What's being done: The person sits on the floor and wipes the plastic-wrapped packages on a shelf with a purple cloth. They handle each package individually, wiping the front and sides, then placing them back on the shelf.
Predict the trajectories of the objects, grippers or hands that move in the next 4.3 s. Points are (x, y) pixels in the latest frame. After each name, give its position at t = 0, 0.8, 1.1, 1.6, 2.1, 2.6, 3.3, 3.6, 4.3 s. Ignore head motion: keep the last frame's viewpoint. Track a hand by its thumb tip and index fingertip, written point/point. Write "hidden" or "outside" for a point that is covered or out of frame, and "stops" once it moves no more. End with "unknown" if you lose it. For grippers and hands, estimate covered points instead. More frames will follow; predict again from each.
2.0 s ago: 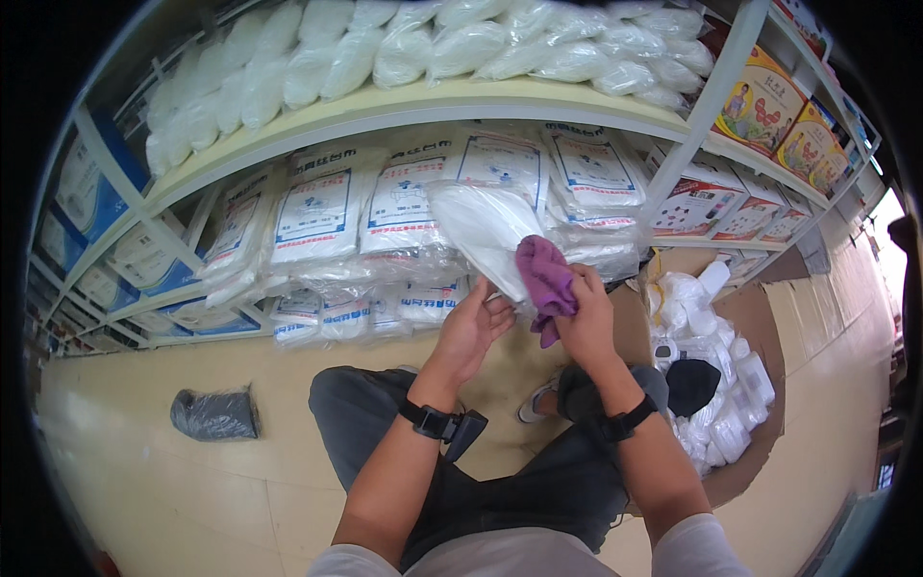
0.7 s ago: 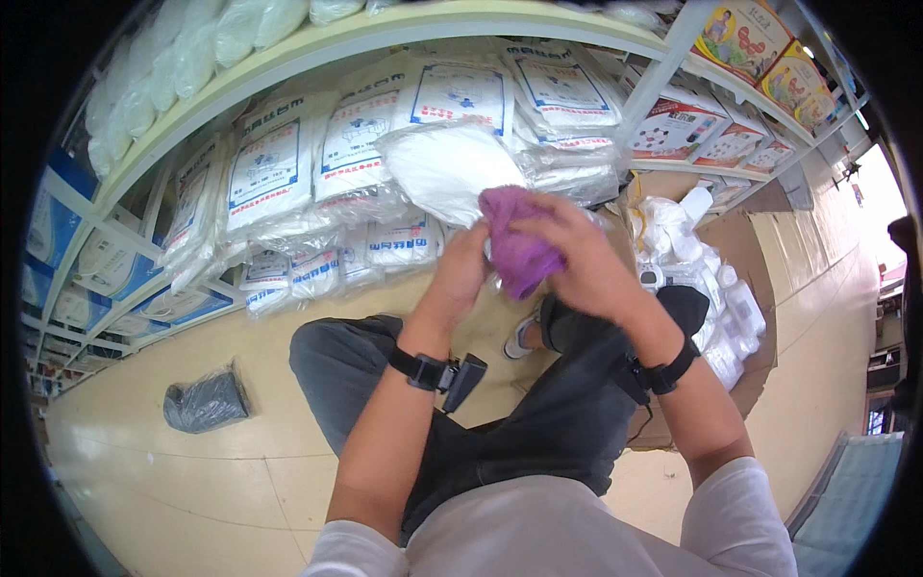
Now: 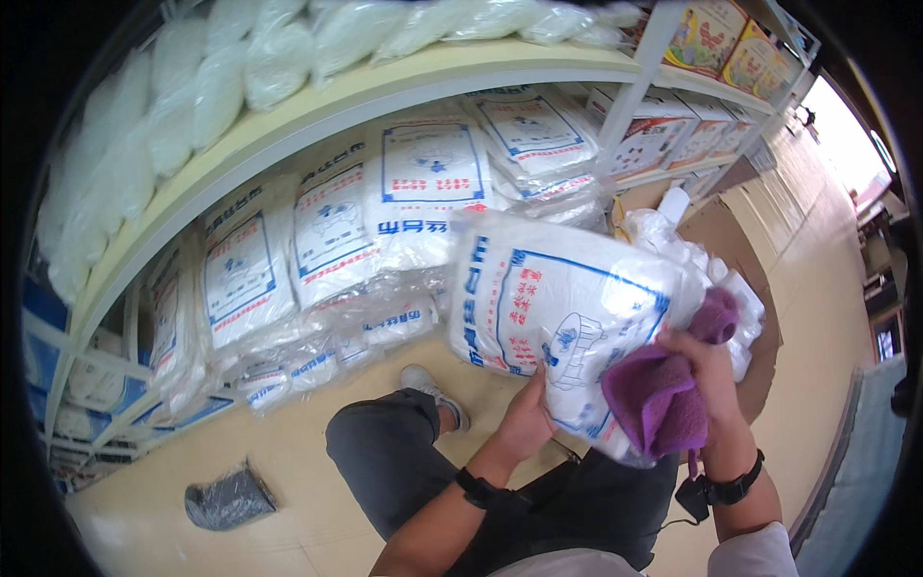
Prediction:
purple cloth: (663, 389) (602, 333) (612, 337) (612, 332) (603, 326) (575, 322) (550, 257) (535, 250) (522, 260)
white plastic-wrapped tablecloth package: (565, 320) (510, 314) (501, 311) hidden hidden hidden hidden hidden hidden
white plastic-wrapped tablecloth package: (433, 173) (433, 173) (433, 173) (433, 173) (433, 173) (433, 173) (454, 227) (469, 246) (472, 296)
left hand: (539, 362)/(577, 355) (487, 314)/(484, 306) (469, 306)/(474, 304) (428, 311)/(415, 300) (457, 315)/(448, 307) (381, 260)/(370, 246) (394, 291)/(396, 281) (425, 337)/(418, 307) (404, 350)/(415, 328)
right hand: (663, 338)/(670, 322) (605, 318)/(602, 305) (611, 329)/(606, 314) (611, 330)/(607, 313) (601, 323)/(596, 304) (586, 305)/(579, 279) (567, 232)/(568, 224) (516, 254)/(497, 261) (509, 269)/(495, 277)

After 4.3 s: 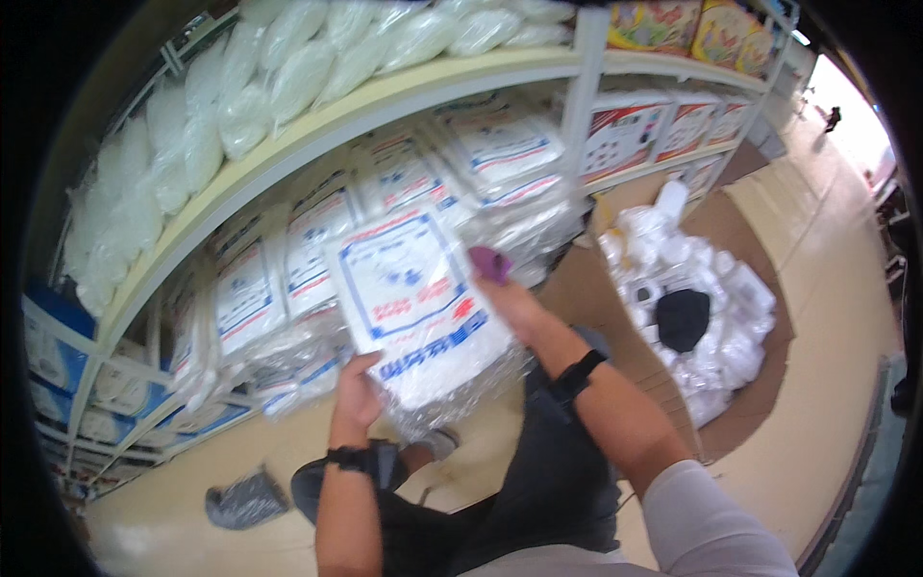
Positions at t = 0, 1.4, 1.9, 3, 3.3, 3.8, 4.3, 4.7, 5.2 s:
purple cloth: (489, 264) (446, 338) (478, 337) (471, 319) (430, 313) (479, 316) (421, 268) (421, 290) (405, 315)
white plastic-wrapped tablecloth package: (415, 300) (368, 285) (377, 301) (396, 336) (386, 343) (412, 358) (401, 353) (419, 371) (436, 390)
left hand: (376, 354)/(390, 334) (368, 336)/(401, 320) (363, 352)/(386, 335) (357, 351)/(388, 330) (365, 359)/(385, 339) (390, 395)/(398, 364) (369, 364)/(393, 352) (386, 363)/(378, 316) (401, 364)/(398, 328)
right hand: (474, 274)/(466, 282) (473, 356)/(432, 339) (471, 315)/(471, 313) (476, 315)/(457, 296) (456, 329)/(425, 302) (463, 313)/(451, 298) (443, 300)/(421, 253) (455, 310)/(409, 288) (433, 328)/(389, 304)

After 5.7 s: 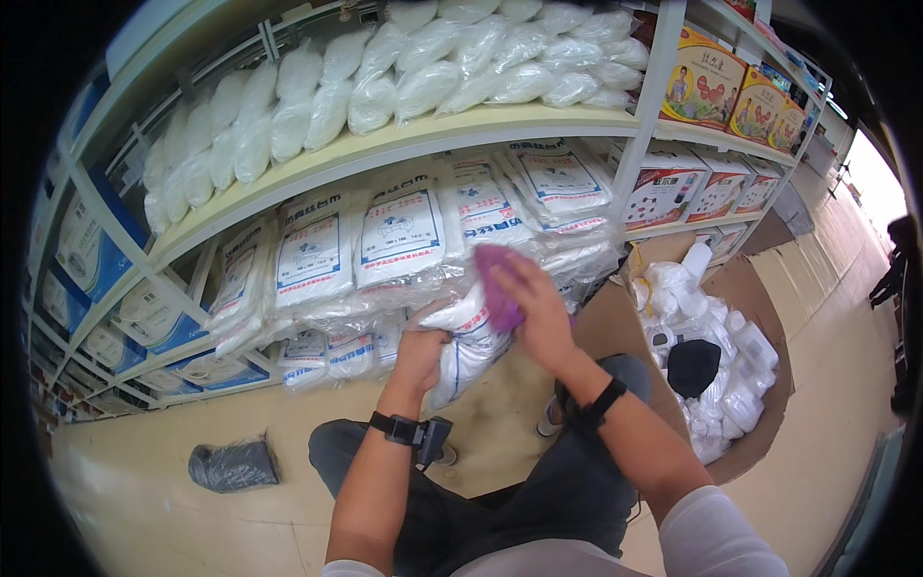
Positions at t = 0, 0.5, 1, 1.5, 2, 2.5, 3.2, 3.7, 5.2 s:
purple cloth: (499, 287) (552, 305) (455, 340) (464, 325) (559, 294) (562, 255) (505, 323) (568, 327) (566, 334)
white plastic-wrapped tablecloth package: (461, 339) (473, 339) (473, 273) (489, 276) (480, 346) (481, 322) (413, 317) (509, 350) hidden
left hand: (450, 337)/(455, 305) (412, 310)/(404, 297) (407, 297)/(445, 291) (450, 334)/(447, 300) (419, 335)/(436, 313) (439, 335)/(443, 325) (401, 313)/(419, 306) (477, 366)/(485, 373) (423, 354)/(417, 353)
right hand: (526, 308)/(503, 277) (522, 315)/(522, 295) (473, 361)/(440, 328) (481, 338)/(441, 311) (548, 279)/(535, 271) (541, 268)/(546, 245) (506, 351)/(498, 314) (539, 351)/(533, 344) (563, 325)/(558, 317)

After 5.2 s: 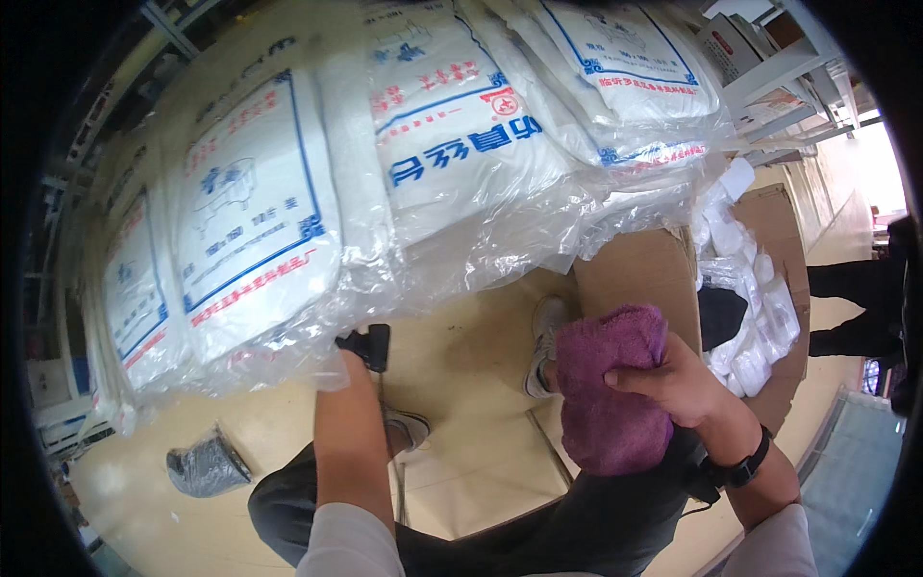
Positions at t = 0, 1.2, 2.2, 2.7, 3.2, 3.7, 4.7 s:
purple cloth: (611, 389) (555, 442) (648, 427) outside outside outside outside
white plastic-wrapped tablecloth package: (248, 202) (261, 172) (377, 383) (369, 470) (357, 551) (292, 539) (442, 544)
left hand: (361, 309)/(353, 305) (219, 283)/(228, 301) (242, 452)/(262, 396) outside/(302, 509) outside/(309, 575) outside/(304, 559) outside/(337, 535)
right hand: (609, 375)/(595, 340) (609, 405)/(577, 344) (604, 425)/(615, 341) outside outside outside outside

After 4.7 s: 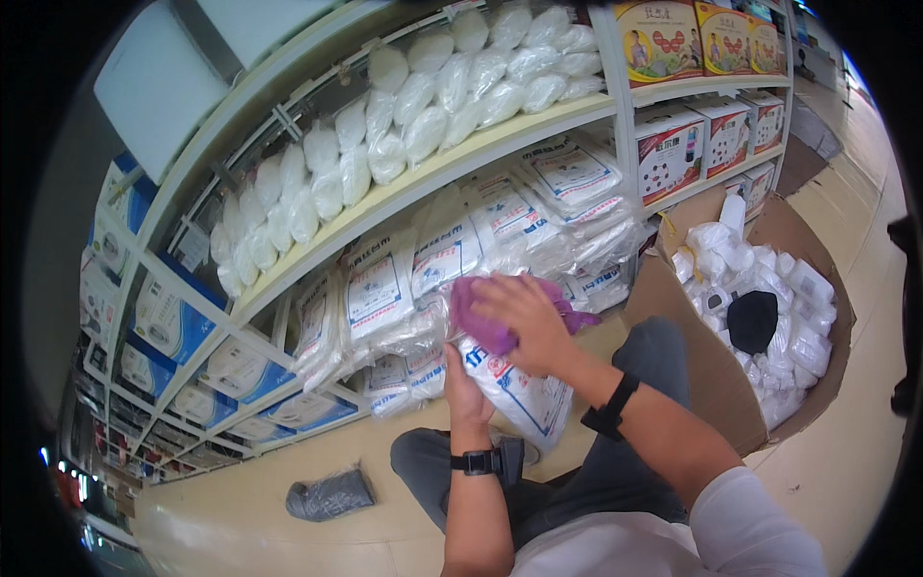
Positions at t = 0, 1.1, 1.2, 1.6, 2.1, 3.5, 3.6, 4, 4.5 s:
purple cloth: (493, 310) (540, 237) (499, 290) (534, 302) (532, 317) (486, 335) (497, 317) (571, 277) (483, 347)
white plastic-wrapped tablecloth package: (512, 368) (523, 342) (524, 335) (505, 359) (504, 378) (516, 322) (512, 332) (504, 329) (531, 325)
left hand: (443, 345)/(467, 320) (480, 352)/(477, 342) (480, 351)/(477, 334) (474, 358)/(473, 339) (463, 372)/(472, 349) (502, 355)/(486, 329) (501, 359)/(484, 333) (489, 370)/(478, 350) (476, 351)/(465, 334)
right hand: (498, 332)/(483, 300) (522, 261)/(521, 223) (498, 304)/(491, 259) (522, 287)/(519, 291) (525, 300)/(529, 303) (493, 354)/(472, 326) (501, 329)/(485, 301) (551, 274)/(547, 263) (492, 361)/(475, 326)

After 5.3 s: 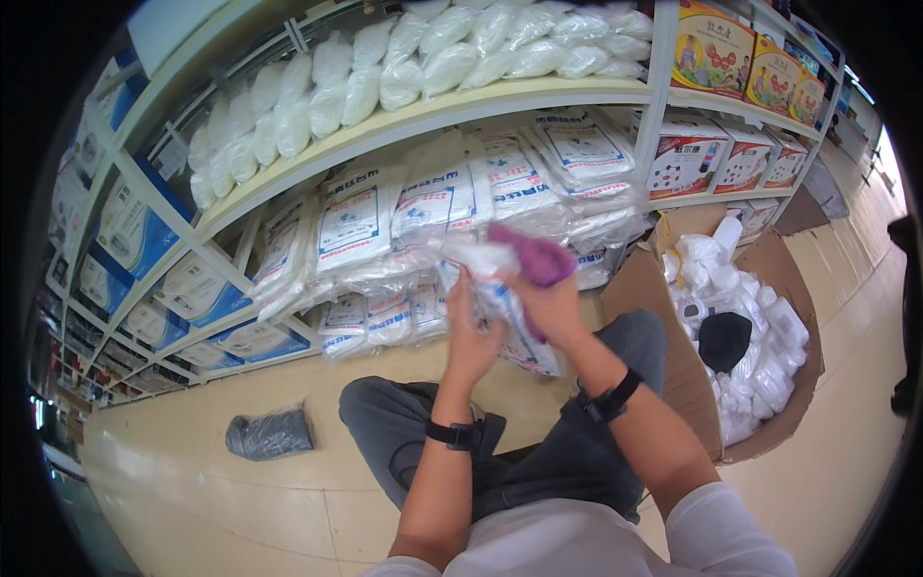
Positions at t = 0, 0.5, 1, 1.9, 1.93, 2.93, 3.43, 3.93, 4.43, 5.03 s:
purple cloth: (534, 260) (443, 308) (538, 306) (448, 334) (453, 327) (521, 271) (527, 272) (490, 293) (570, 279) (564, 274)
white plastic-wrapped tablecloth package: (498, 300) (504, 283) (464, 321) (431, 255) (426, 252) (443, 287) (432, 291) (417, 286) (481, 298) (524, 295)
left hand: (482, 317)/(448, 280) (423, 308)/(431, 281) (407, 314)/(437, 294) (423, 309)/(420, 284) (417, 308)/(416, 284) (406, 304)/(442, 279) (395, 317)/(412, 286) (397, 320)/(411, 283) (443, 337)/(441, 305) (514, 344)/(506, 273)
right hand: (496, 284)/(513, 254) (456, 329)/(440, 283) (515, 293)/(512, 283) (454, 357)/(424, 319) (460, 352)/(432, 316) (516, 305)/(516, 261) (518, 302)/(523, 254) (502, 311)/(491, 264) (553, 266)/(539, 254) (546, 272)/(554, 260)

